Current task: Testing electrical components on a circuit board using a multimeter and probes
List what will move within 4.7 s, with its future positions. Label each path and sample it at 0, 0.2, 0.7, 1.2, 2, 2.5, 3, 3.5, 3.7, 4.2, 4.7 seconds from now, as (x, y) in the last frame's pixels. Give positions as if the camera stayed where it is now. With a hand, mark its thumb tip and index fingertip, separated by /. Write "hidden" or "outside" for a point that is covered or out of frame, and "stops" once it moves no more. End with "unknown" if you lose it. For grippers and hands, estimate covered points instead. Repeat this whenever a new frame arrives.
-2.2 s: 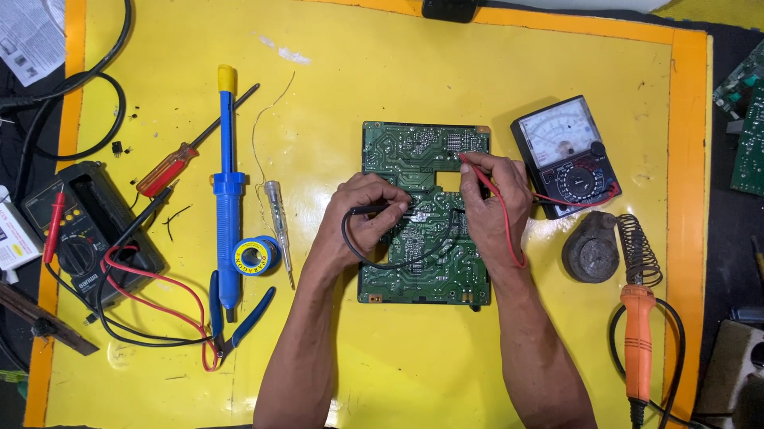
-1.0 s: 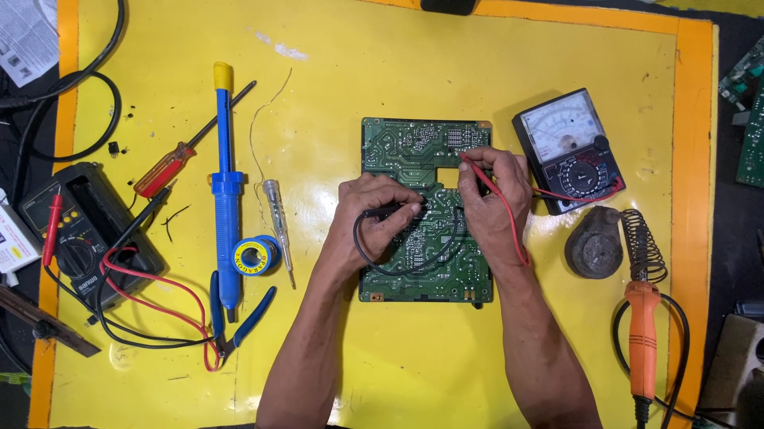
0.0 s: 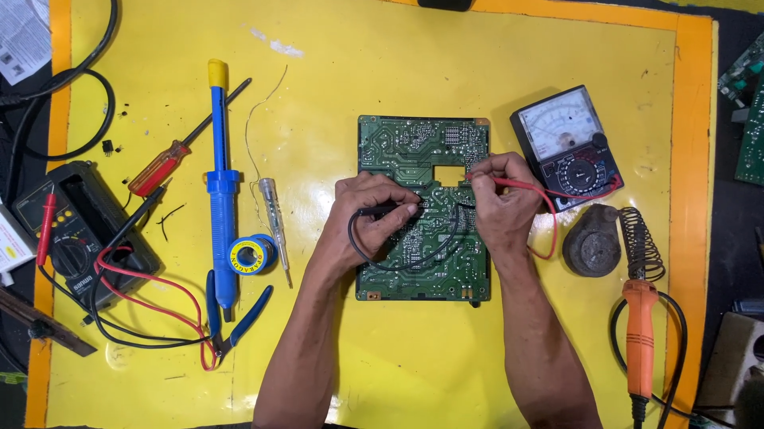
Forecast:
red multimeter probe: (501, 181) (501, 187) (496, 190) (496, 188) (489, 198) (486, 201) (489, 198) (495, 196) (498, 195) (498, 201) (566, 248)
black multimeter probe: (384, 207) (383, 207) (385, 209) (385, 209) (395, 213) (420, 227) stops
left hand: (416, 210)/(419, 201) (416, 210)/(419, 201) (418, 210)/(419, 203) (418, 212)/(418, 203) (428, 219)/(429, 208) (452, 232)/(449, 217) (451, 230)/(448, 221) (451, 235)/(446, 224) stops
right hand: (472, 173)/(469, 174) (474, 188)/(470, 192) (473, 195)/(469, 193) (475, 193)/(470, 191) (470, 209)/(467, 205) (466, 212)/(465, 205) (466, 209)/(467, 205) (468, 213)/(468, 207) (470, 214)/(467, 207) (470, 219)/(468, 214) (531, 236)/(529, 226)

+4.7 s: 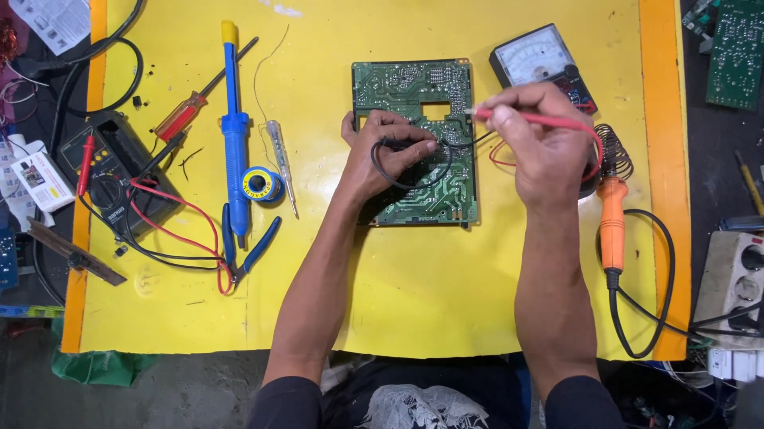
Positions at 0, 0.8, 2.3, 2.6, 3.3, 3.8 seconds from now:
red multimeter probe: (525, 117) (478, 165) stops
right hand: (496, 110)/(493, 103) (457, 160)/(456, 152) (456, 154)/(456, 153) (456, 157)/(456, 149) (452, 154)/(453, 152) (449, 156)/(449, 153)

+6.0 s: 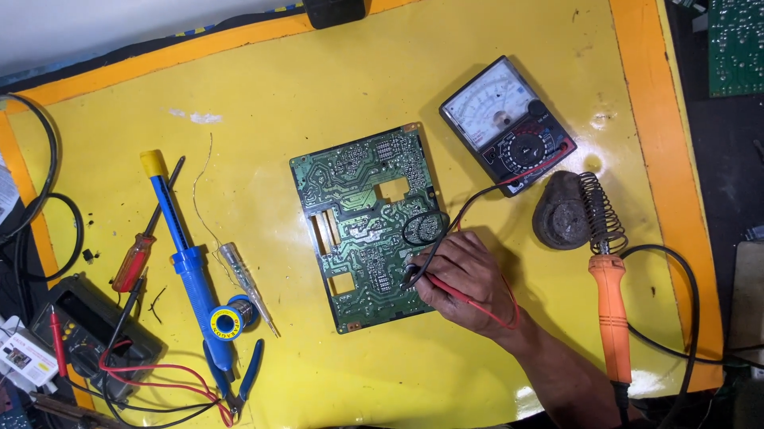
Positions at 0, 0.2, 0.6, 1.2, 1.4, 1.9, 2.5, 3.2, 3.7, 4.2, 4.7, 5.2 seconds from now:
green circuit board with cutouts: (374, 225) (374, 225) (374, 225) (374, 225) (374, 225) (374, 225) (374, 225) (382, 250) (382, 258) (381, 255) (361, 254) (365, 253)
red multimeter probe: (443, 285) (444, 287) (444, 292) (446, 307) (447, 309) (444, 330) (433, 320) (418, 298) (463, 335) (495, 308) (458, 265) (445, 287)
black multimeter probe: (418, 273) (413, 272) (408, 278) (410, 293) (411, 294) (401, 334) (337, 338) (349, 343) (353, 367) (385, 346) (371, 322) (367, 326)
left hand: (334, 251)/(342, 249) (317, 258)/(326, 256) (300, 281)/(309, 275) outside outside (421, 340)/(418, 313) (348, 326)/(344, 319) (361, 343)/(361, 331) (372, 356)/(369, 339) (418, 342)/(419, 324) (383, 329)/(378, 309) (376, 327)/(372, 307)
right hand: (414, 273)/(412, 265) (414, 275)/(413, 266) (413, 282)/(415, 274) (413, 295)/(414, 286) (414, 297)/(415, 290) (419, 313)/(417, 307) (399, 314)/(396, 303) (397, 292)/(396, 282) (444, 321)/(444, 309) (464, 293)/(484, 257) (429, 252)/(424, 218) (428, 283)/(426, 260)

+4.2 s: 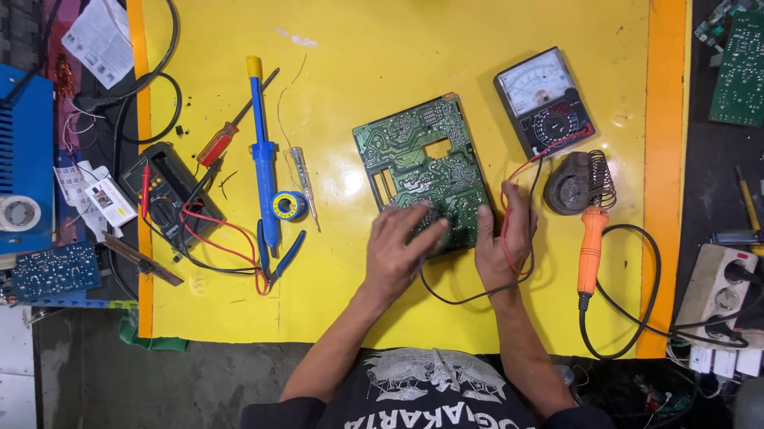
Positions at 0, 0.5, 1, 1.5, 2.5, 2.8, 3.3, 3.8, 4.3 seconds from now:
green circuit board with cutouts: (424, 176) (407, 174) (414, 169) stops
red multimeter probe: (506, 220) (484, 190) (470, 204) (454, 209) stops
black multimeter probe: (418, 232) (408, 219) stops
left hand: (442, 236)/(448, 219) (415, 226)/(416, 210) (416, 216)/(416, 200) (412, 219)/(412, 204) stops
right hand: (486, 206)/(507, 183) (465, 176)/(468, 149) (459, 198)/(461, 181) (437, 200)/(437, 193) stops

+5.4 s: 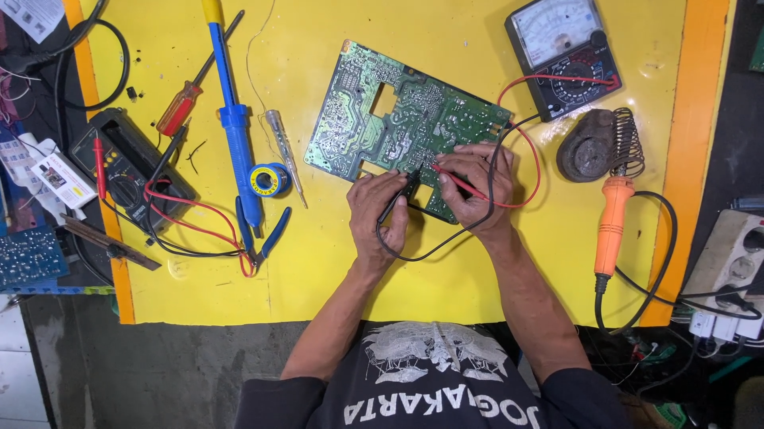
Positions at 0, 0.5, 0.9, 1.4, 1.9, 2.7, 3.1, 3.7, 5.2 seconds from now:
left hand: (404, 197)/(406, 182) (406, 199)/(409, 184) (406, 199)/(409, 184) (408, 196)/(412, 183) (410, 195)/(413, 177) stops

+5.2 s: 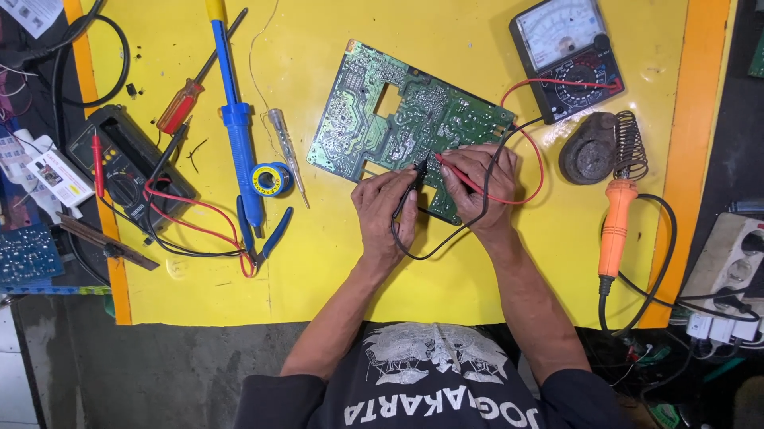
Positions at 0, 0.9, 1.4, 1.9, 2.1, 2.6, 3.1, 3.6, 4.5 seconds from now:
left hand: (416, 193)/(417, 174) (413, 194)/(415, 174) (413, 194)/(413, 176) (407, 195)/(407, 178) (404, 193)/(404, 177) (405, 194)/(407, 179) (407, 198)/(409, 185) stops
right hand: (440, 165)/(441, 157) (441, 167)/(443, 158) (442, 168)/(443, 162) (440, 169)/(443, 166) (442, 168)/(444, 162) (442, 171)/(446, 165) stops

